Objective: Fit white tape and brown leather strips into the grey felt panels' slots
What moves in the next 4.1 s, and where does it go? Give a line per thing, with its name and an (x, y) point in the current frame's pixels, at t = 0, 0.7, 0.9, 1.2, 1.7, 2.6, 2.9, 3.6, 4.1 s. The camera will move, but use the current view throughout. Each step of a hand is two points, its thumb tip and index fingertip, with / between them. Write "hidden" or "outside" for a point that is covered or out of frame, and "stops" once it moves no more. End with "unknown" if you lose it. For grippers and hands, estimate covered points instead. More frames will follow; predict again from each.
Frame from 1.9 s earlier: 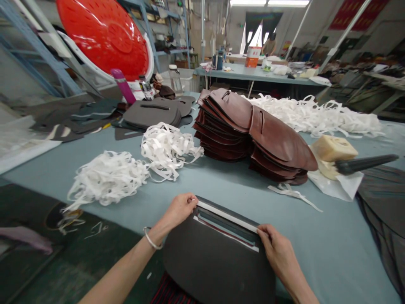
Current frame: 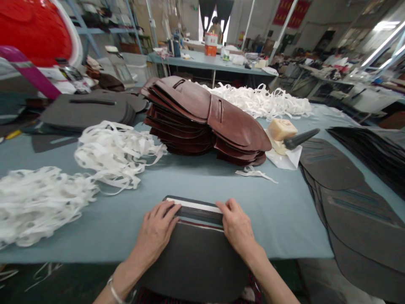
white tape strip: (195, 205) (206, 209) (207, 209) (207, 211) (197, 210) (198, 208) (198, 206) (201, 210) (202, 207)
left hand: (175, 215)/(179, 204) (167, 215)/(174, 204) (167, 213)/(176, 203) (167, 213)/(177, 199) (166, 214)/(176, 199) (199, 229)/(203, 214) (198, 229)/(202, 214) (199, 229)/(198, 209) (200, 224)/(205, 209)
right hand: (227, 214)/(219, 207) (181, 201)/(176, 201) (177, 203)/(171, 203) (191, 209)/(186, 207) (219, 211)/(218, 208) (222, 214)/(220, 217) (220, 207)/(219, 208) (225, 212)/(224, 214) (239, 215)/(237, 220)

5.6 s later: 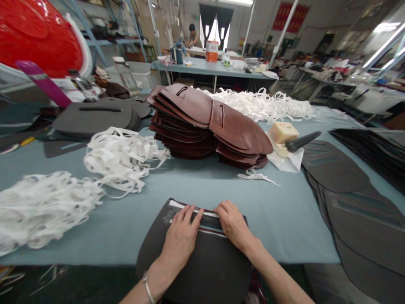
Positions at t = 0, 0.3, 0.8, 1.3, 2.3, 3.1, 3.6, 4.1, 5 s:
grey felt and brown leather slotted panel: (195, 255) (194, 254) (193, 257) (193, 257) (190, 259) (194, 265) (190, 237) (184, 225) (184, 225)
white tape strip: (205, 213) (205, 212) (198, 214) (184, 219) (182, 226) (184, 225) (181, 212) (172, 226) (149, 266)
left hand: (193, 222)/(202, 209) (190, 221)/(201, 207) (208, 228)/(215, 214) (208, 223)/(214, 215) (167, 213)/(175, 205) (165, 221)/(180, 206) (179, 245)/(178, 222) (169, 207)/(181, 204) (116, 202)/(123, 195)
right hand: (220, 213)/(214, 214) (220, 216)/(214, 214) (236, 220)/(229, 219) (232, 222)/(228, 224) (179, 210)/(176, 209) (230, 229)/(225, 225) (224, 221)/(228, 227) (166, 252)/(166, 259) (162, 205)/(162, 211)

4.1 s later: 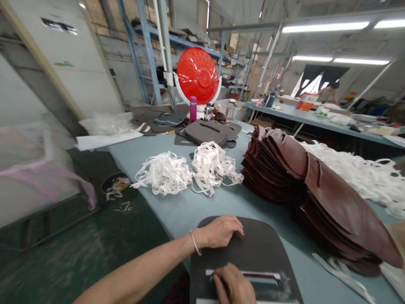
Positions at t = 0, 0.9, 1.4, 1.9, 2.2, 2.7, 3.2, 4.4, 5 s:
grey felt and brown leather slotted panel: (244, 263) (244, 263) (241, 262) (246, 244) (246, 244) (246, 244) (246, 244) (248, 240) (245, 239)
white tape strip: (255, 255) (231, 260) stops
white tape strip: hidden (212, 209) (266, 241) (250, 275) (236, 267) (236, 263) (236, 264) (231, 244) (231, 249)
left hand: (233, 231)/(243, 237) (198, 196)/(203, 194) (212, 243)/(217, 230) (243, 271)/(242, 279) (214, 246)/(212, 251) (207, 238)/(206, 242) (207, 238)/(205, 240) (216, 246)/(224, 235) (215, 240)/(219, 229)
right hand: (218, 275)/(215, 281) (231, 226)/(227, 230) (288, 272)/(284, 275) (264, 284)/(264, 294) (265, 293)/(265, 302) (268, 291)/outside (269, 288)/(272, 303) (247, 274)/(239, 257) (251, 262)/(248, 264)

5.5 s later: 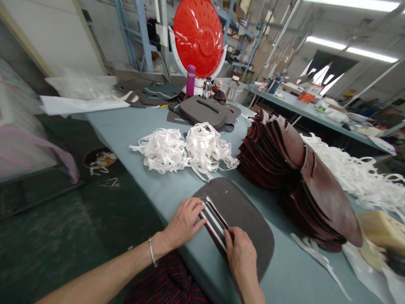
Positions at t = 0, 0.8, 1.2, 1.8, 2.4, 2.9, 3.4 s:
grey felt and brown leather slotted panel: (234, 224) (234, 227) (234, 228) (235, 228) (244, 231) (243, 231) (246, 241)
white tape strip: (215, 222) (215, 225) (229, 245) (222, 236) (227, 241) (224, 238) (216, 228)
left hand: (205, 220)/(207, 209) (203, 217)/(209, 207) (202, 217)/(209, 210) (204, 218)/(211, 212) (206, 218)/(212, 212) (214, 247)/(225, 229) (225, 267)/(235, 244)
right hand: (228, 232)/(228, 235) (224, 237)/(218, 226) (209, 222)/(205, 214) (243, 279)/(235, 264) (251, 281)/(244, 277) (234, 279)/(235, 264) (234, 265)/(232, 249)

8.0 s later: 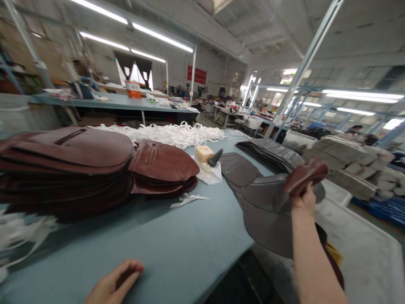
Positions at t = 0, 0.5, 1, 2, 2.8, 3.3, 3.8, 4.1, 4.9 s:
grey felt and brown leather slotted panel: (305, 177) (218, 217) outside (183, 275) outside outside outside stops
white tape strip: hidden hidden hidden hidden hidden hidden hidden (2, 244) (104, 268)
right hand: (297, 177)/(297, 177) (231, 228)/(229, 222) (179, 261)/(183, 252) (190, 296)/(179, 281) unknown

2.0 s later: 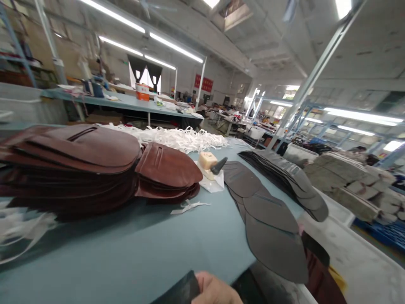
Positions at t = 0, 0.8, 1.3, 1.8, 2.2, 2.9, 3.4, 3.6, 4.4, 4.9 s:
grey felt and brown leather slotted panel: (179, 291) outside outside outside stops
white tape strip: hidden hidden hidden hidden outside (99, 277) outside outside (104, 298) (109, 292)

